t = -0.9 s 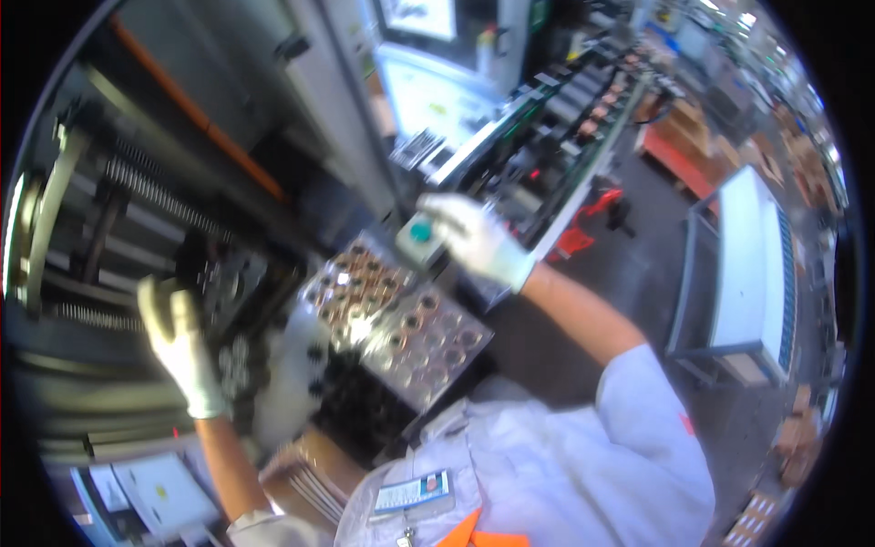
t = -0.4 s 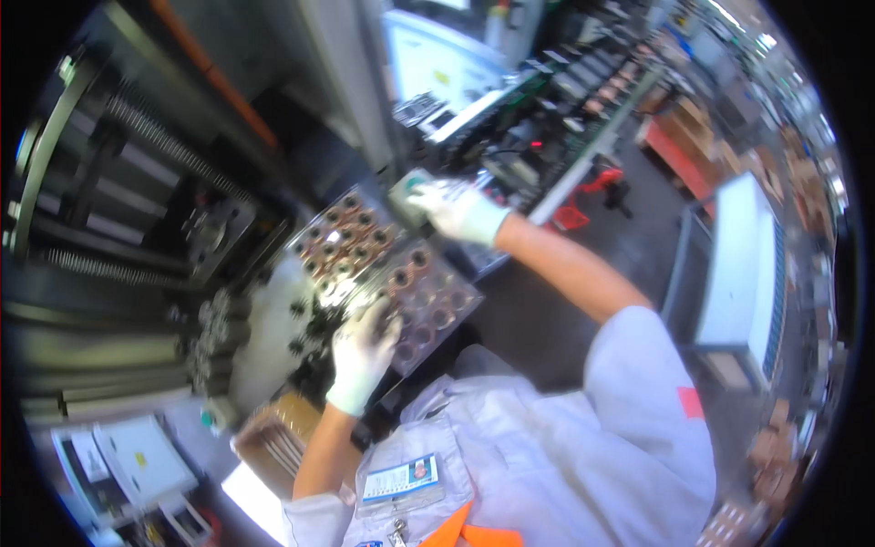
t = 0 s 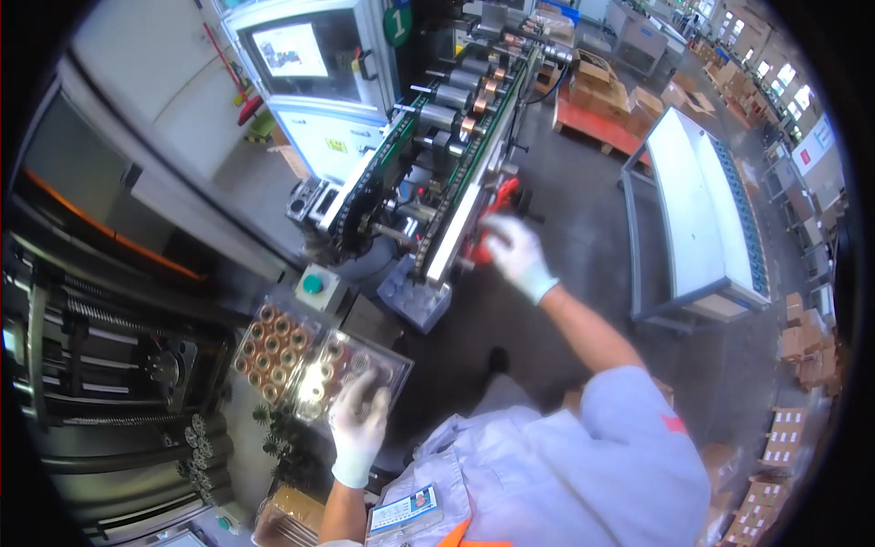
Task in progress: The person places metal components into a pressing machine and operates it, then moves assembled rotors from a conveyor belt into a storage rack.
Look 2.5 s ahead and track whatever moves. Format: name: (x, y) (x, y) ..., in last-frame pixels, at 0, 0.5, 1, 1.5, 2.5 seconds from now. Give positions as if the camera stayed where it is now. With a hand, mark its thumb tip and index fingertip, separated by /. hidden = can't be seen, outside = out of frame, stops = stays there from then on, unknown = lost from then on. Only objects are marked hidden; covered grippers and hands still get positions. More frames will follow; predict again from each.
left hand: (382, 394)/(373, 376) (452, 349)/(441, 342) (546, 231)/(541, 227) (606, 155)/(605, 159) (538, 40)/(522, 39)
right hand: (487, 245)/(485, 223) (493, 210)/(485, 197) (524, 199)/(514, 187) (594, 173)/(588, 176) (565, 27)/(560, 30)

